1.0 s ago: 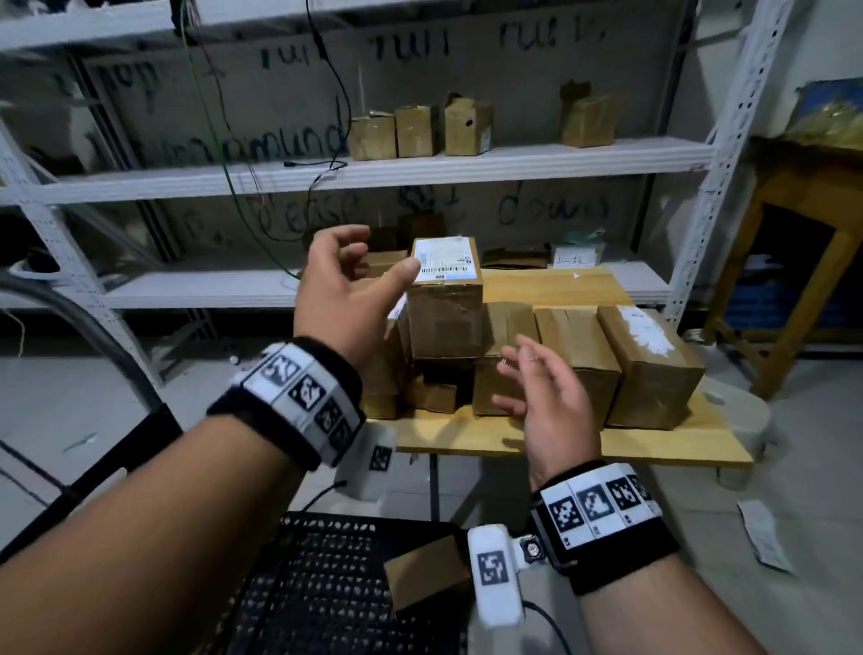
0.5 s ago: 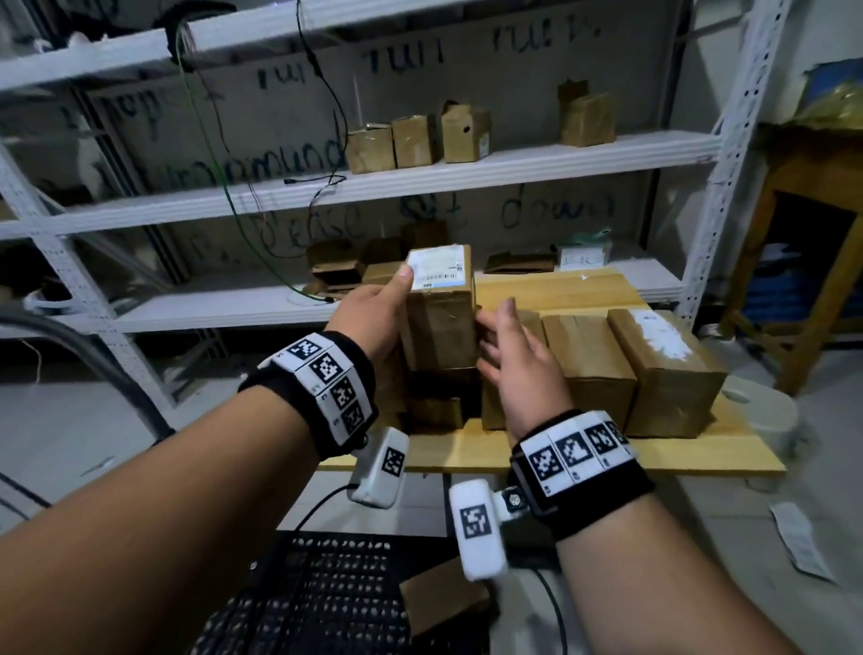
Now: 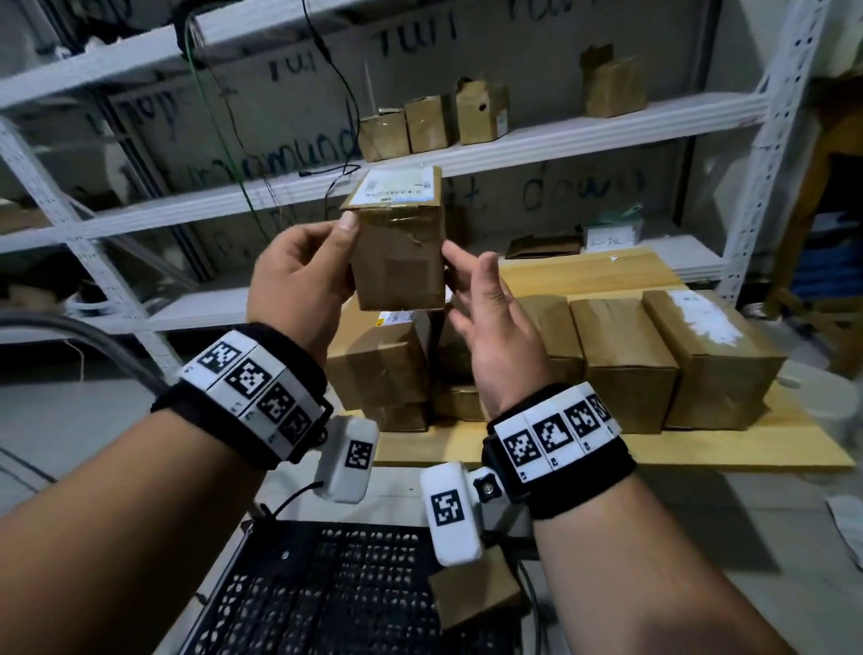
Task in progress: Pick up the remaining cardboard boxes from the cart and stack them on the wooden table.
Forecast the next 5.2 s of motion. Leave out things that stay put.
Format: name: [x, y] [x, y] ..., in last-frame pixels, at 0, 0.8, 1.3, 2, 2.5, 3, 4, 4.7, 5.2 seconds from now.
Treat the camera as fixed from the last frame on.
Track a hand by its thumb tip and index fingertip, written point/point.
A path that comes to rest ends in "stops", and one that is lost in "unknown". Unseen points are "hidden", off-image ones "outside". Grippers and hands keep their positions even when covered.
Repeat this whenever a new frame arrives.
tall cardboard box with white shipping label: [398, 238] [361, 282] [361, 282] [361, 282] [361, 282] [361, 282] [361, 282] [361, 282] [375, 278]
left hand: [350, 215]/[354, 236] [344, 395]/[333, 399] [438, 446]/[433, 413] [457, 465]/[431, 413] [452, 442]/[433, 389] [525, 379]/[500, 341] [482, 384]/[496, 336] [500, 390]/[495, 313] [405, 301]/[355, 248]
right hand: [489, 243]/[444, 233] [480, 387]/[476, 385] [473, 405]/[497, 379] [465, 425]/[501, 385] [532, 379]/[539, 372] [807, 293]/[835, 290] [731, 323]/[751, 342] [711, 314]/[789, 293] [750, 316]/[780, 320]

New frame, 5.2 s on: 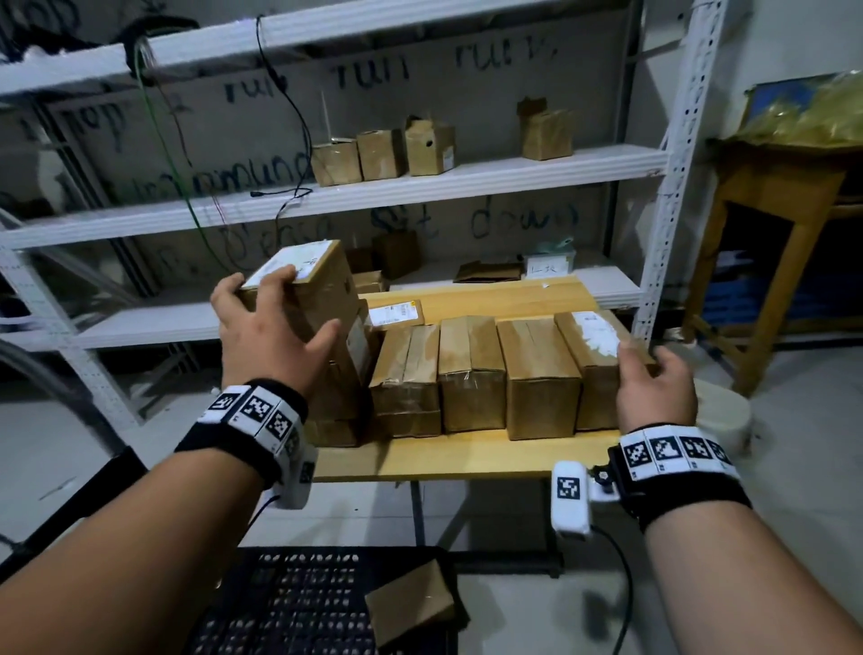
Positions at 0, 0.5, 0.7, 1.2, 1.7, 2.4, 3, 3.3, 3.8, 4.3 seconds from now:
tall cardboard box with white shipping label: [310, 300] [514, 298] [536, 298] [525, 315] stops
small flat taped cardboard box: [410, 602] [410, 602] [410, 602] [410, 602] [410, 602] [424, 599] [384, 554] [355, 488] [444, 286] [460, 332]
left hand: [336, 323]/[289, 273] [566, 337]/[528, 280] [592, 340]/[550, 285] [525, 365]/[482, 350] [374, 565]/[358, 584] [398, 645]/[381, 575] [379, 615]/[348, 560] [330, 561]/[305, 503] [468, 277]/[421, 289] [448, 288]/[429, 311]
right hand: [630, 340]/[657, 344] [631, 348]/[633, 360] [631, 356]/[635, 361] [628, 371]/[658, 387] [421, 575]/[436, 586] [472, 551]/[492, 550] [414, 520]/[425, 508] [446, 456]/[443, 487] [467, 454]/[461, 488] [461, 470]/[459, 501]

